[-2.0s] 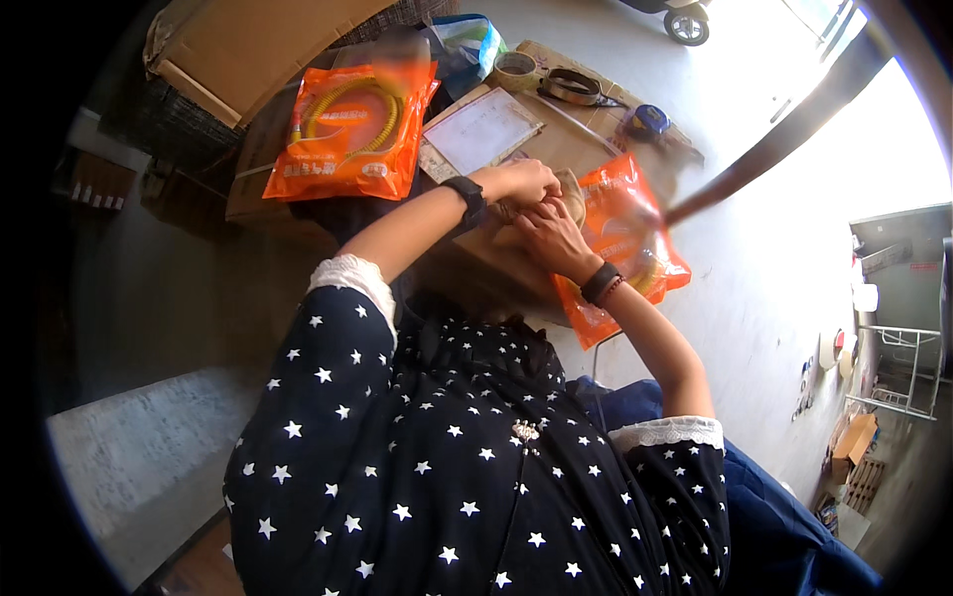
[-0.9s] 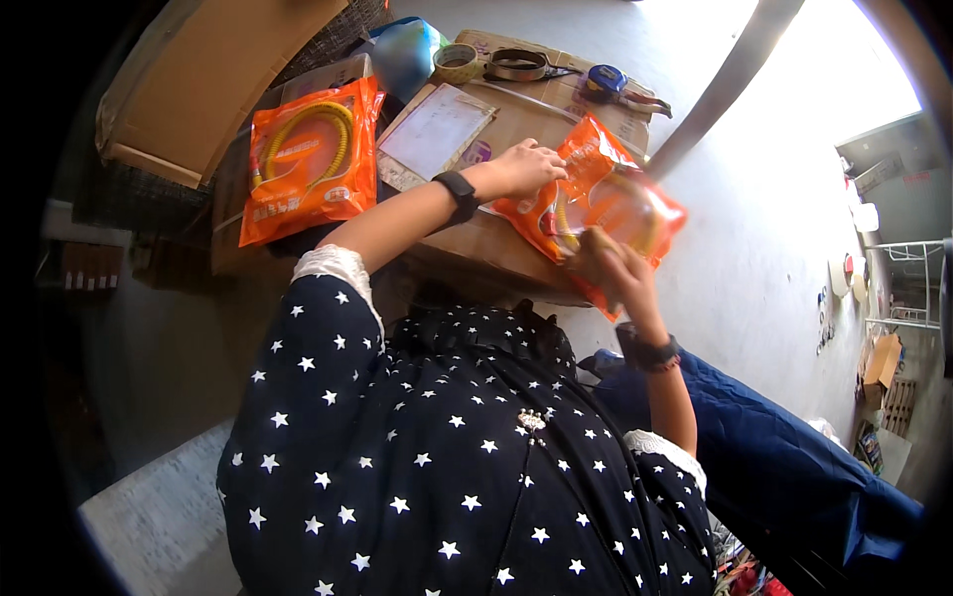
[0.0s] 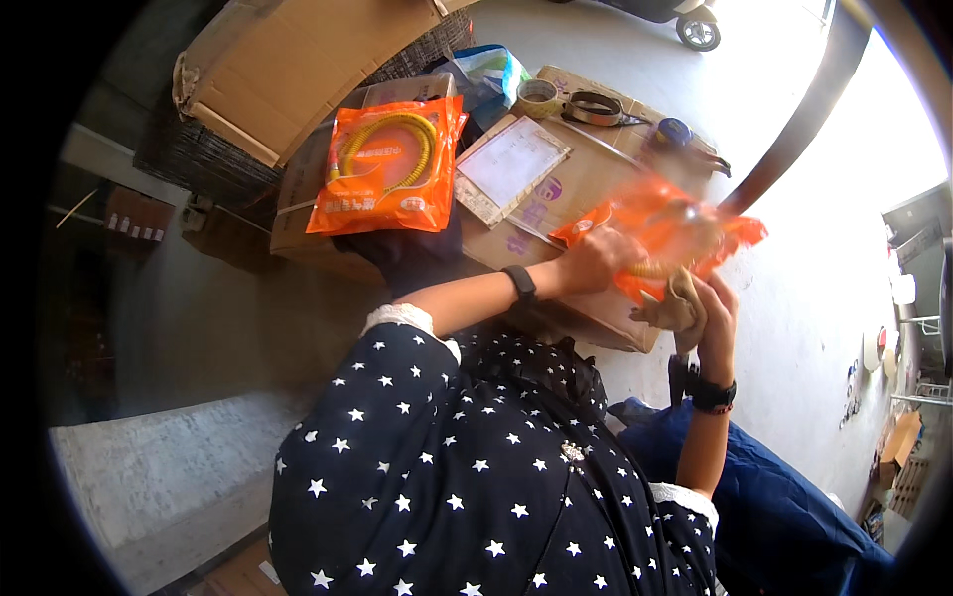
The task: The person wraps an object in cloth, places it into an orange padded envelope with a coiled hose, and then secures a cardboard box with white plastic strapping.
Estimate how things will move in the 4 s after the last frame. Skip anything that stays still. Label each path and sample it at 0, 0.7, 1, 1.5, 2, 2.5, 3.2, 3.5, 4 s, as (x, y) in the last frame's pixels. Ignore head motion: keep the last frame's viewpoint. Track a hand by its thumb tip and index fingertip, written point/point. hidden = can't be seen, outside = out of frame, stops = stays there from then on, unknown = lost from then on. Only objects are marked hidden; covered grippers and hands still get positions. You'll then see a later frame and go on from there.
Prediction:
tan cleaning cloth: (675, 307) (659, 258) (630, 237) (589, 209) (420, 72) (379, 133) (426, 134) (446, 174) (435, 129)
orange packet with coiled hose: (663, 235) (436, 139) (410, 171) (394, 163) (407, 169) stops
left hand: (627, 277)/(644, 254) (381, 119)/(391, 114) (369, 145)/(379, 142) (356, 137)/(365, 136) (351, 156)/(353, 154) (353, 162)/(357, 143) (351, 160)/(359, 146) (350, 159)/(357, 145) (349, 151)/(351, 141)
right hand: (701, 282)/(688, 288) (705, 255)/(681, 227) (669, 244)/(655, 216) (624, 215)/(611, 191) (412, 100)/(405, 82) (357, 147)/(382, 119) (420, 151)/(448, 107) (437, 183)/(468, 172) (424, 137)/(449, 135)

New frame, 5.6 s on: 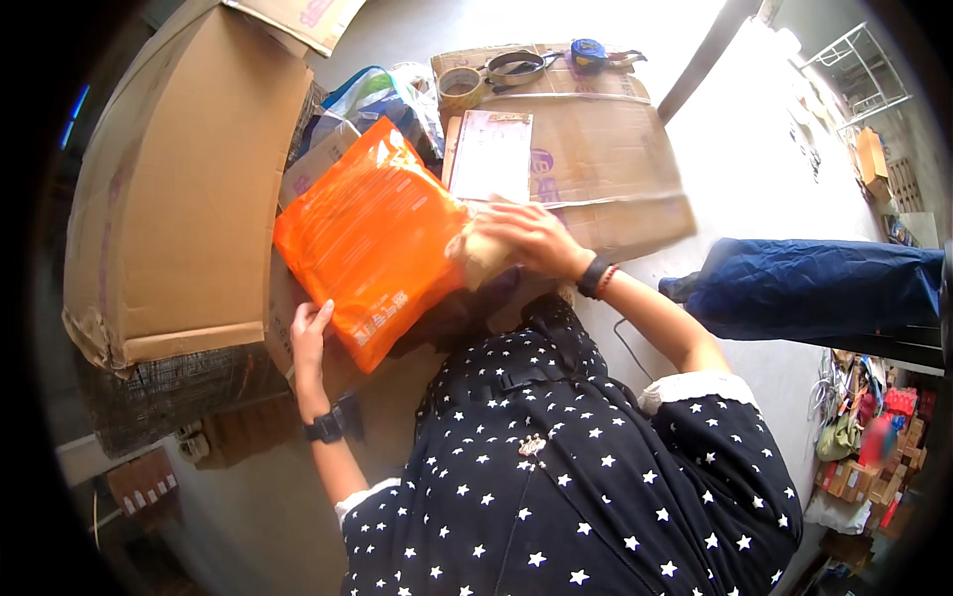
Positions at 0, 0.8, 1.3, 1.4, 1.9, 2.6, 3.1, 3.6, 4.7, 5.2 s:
tan cleaning cloth: (479, 250) (650, 241) (636, 146) (618, 105) (570, 135) (583, 109) (637, 130) (673, 137) (644, 149) (646, 147)
orange packet with coiled hose: (372, 243) (388, 228) stops
long brown pole: (707, 54) (707, 54) (707, 54) (707, 54) (707, 54) (707, 54) (707, 54) (707, 54) (685, 40) (687, 50)
left hand: (326, 303)/(320, 301) (636, 233)/(669, 197) (619, 145)/(635, 132) (611, 122)/(627, 108) (558, 176)/(558, 139) (584, 131)/(574, 106) (637, 159)/(640, 135) (694, 156)/(681, 112) (672, 25)/(658, 3) (651, 134)/(644, 101)
right hand: (511, 248)/(487, 228) (658, 198)/(621, 216) (646, 166)/(629, 145) (635, 130)/(622, 101) (581, 162)/(563, 135) (595, 120)/(578, 102) (654, 155)/(646, 130) (671, 169)/(660, 150) (664, 173)/(650, 150) (655, 172)/(647, 146)

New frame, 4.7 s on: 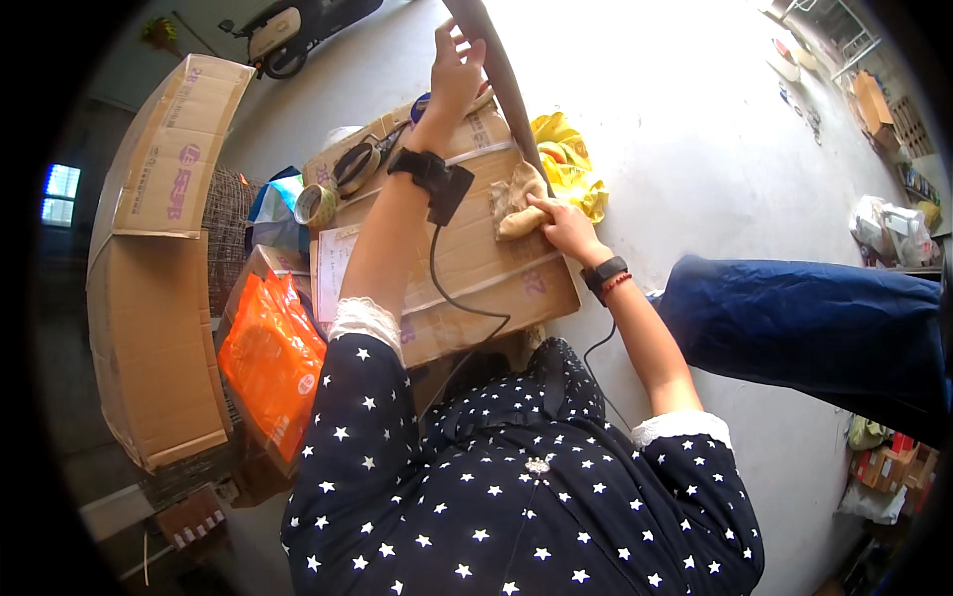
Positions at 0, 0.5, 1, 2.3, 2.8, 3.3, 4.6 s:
tan cleaning cloth: (520, 203) (519, 201) (531, 235) (559, 207) (447, 253) (528, 234) (421, 327)
long brown pole: (494, 63) (503, 87) stops
left hand: (484, 44)/(461, 23) (512, 190)/(500, 148) (512, 259)/(524, 224) (554, 222)/(563, 197) (451, 302)/(429, 267) (541, 280)/(521, 243) (416, 359)/(410, 326)
right hand: (549, 225)/(530, 200) (537, 227)/(521, 200) (555, 244)/(523, 231) (591, 211)/(569, 195) (465, 289)/(437, 277) (558, 268)/(531, 254) (441, 339)/(412, 316)

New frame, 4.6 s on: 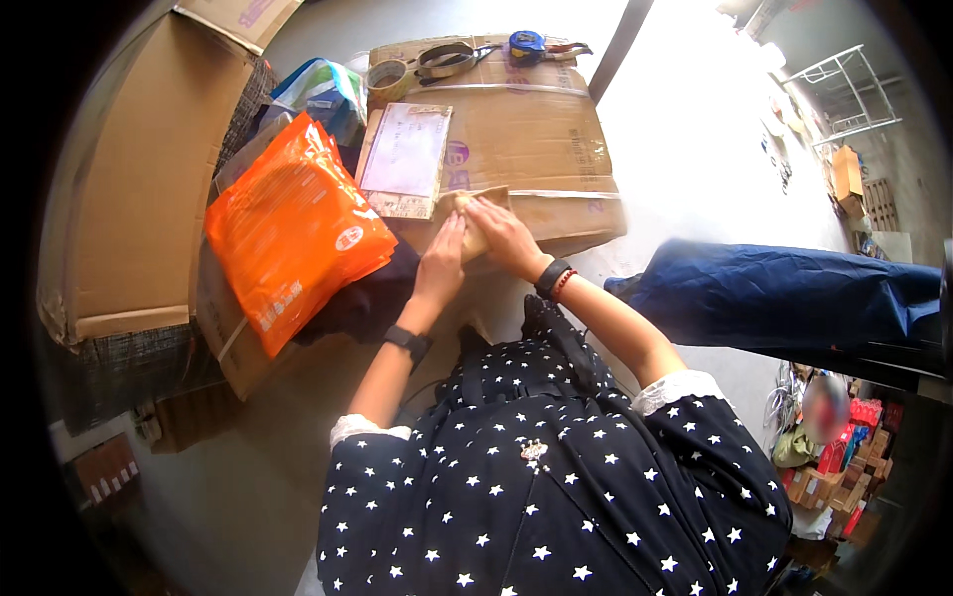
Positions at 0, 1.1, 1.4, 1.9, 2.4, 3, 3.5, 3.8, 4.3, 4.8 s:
tan cleaning cloth: (472, 221) (552, 201) (633, 239) (535, 218) (469, 230) (557, 220) (655, 234) (583, 227) (520, 208) (474, 191)
left hand: (452, 256)/(461, 217) (538, 239)/(552, 198) (619, 239)/(630, 222) (522, 224)/(537, 194) (455, 269)/(451, 223) (563, 242)/(567, 211) (639, 246)/(643, 220) (499, 225)/(464, 211) (411, 207)/(408, 212) (421, 180)/(417, 190)
right hand: (487, 239)/(469, 205) (576, 223)/(565, 187) (644, 248)/(636, 218) (552, 231)/(536, 193) (464, 273)/(459, 223) (576, 246)/(577, 213) (655, 245)/(652, 231) (606, 236)/(598, 232) (525, 199)/(510, 173) (477, 180)/(456, 152)

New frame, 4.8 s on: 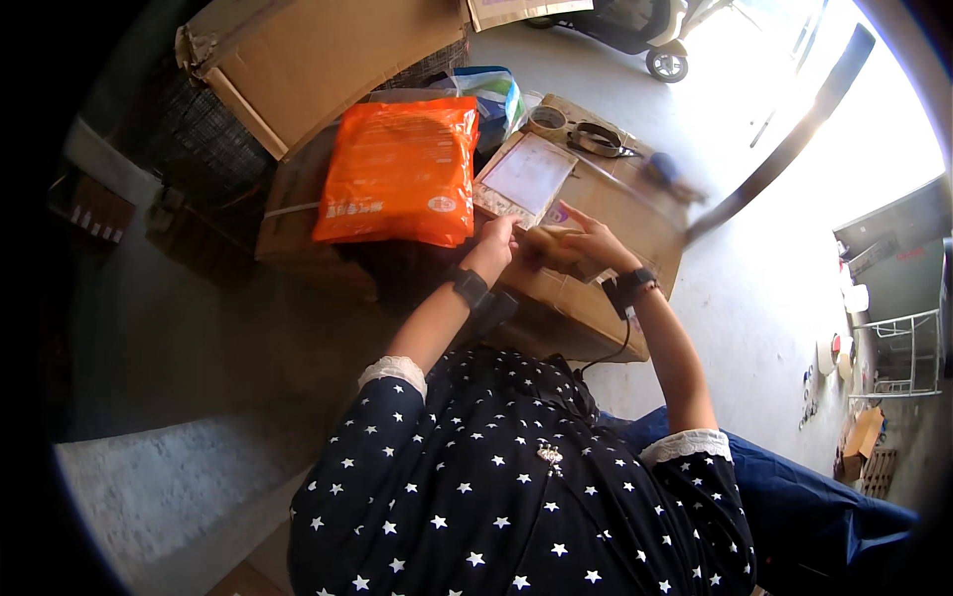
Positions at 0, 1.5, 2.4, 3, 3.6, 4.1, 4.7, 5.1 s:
tan cleaning cloth: (554, 249) (616, 191) (583, 155) (567, 185) (588, 211) (636, 217) (597, 214) (600, 217)
worn notepad with white pages: (524, 180) (530, 173) (445, 166) (355, 156) (372, 146) (381, 154) stops
left hand: (520, 215)/(512, 221) (531, 193)/(528, 189) (419, 215)/(419, 186) (328, 182)/(331, 183) (358, 180)/(367, 193) (460, 203)/(462, 201) (574, 249)/(594, 224) (585, 256)/(603, 223)
right hand: (562, 241)/(561, 212) (622, 196)/(618, 172) (584, 146)/(583, 135) (573, 176)/(568, 166) (599, 198)/(589, 191) (634, 217)/(651, 216) (593, 234)/(610, 215) (586, 253)/(601, 216)

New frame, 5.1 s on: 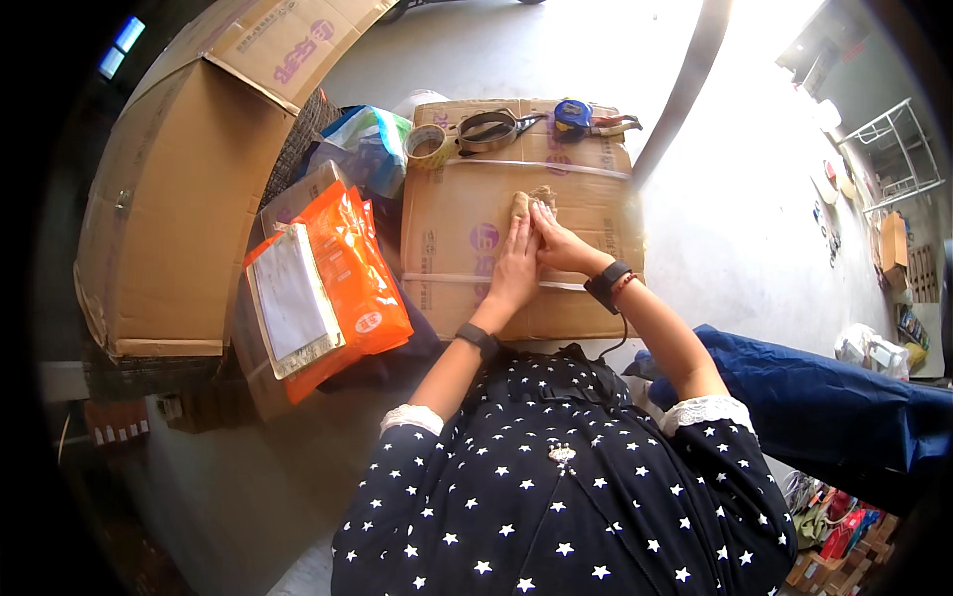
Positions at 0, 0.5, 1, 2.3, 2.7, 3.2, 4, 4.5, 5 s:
tan cleaning cloth: (532, 210) (517, 201) (476, 181) (465, 201) (467, 202) (481, 199) (436, 207) (402, 204) (461, 208)
roll of packing tape: (427, 146) (427, 146) (427, 146) (427, 146) (427, 146) (427, 146) (427, 146) (392, 165) hidden
left hand: (537, 259)/(537, 220) (508, 248)/(517, 210) (483, 226)/(477, 187) (502, 227)/(496, 201) (504, 231)/(491, 207) (504, 218)/(494, 196) (455, 229)/(429, 207) (421, 219)/(401, 217) (484, 233)/(462, 205)
right hand: (537, 252)/(533, 206) (529, 237)/(512, 198) (484, 210)/(472, 175) (492, 188)/(485, 175) (471, 212)/(466, 194) (517, 200)/(511, 178) (456, 230)/(446, 192) (408, 216)/(400, 212) (484, 213)/(471, 197)

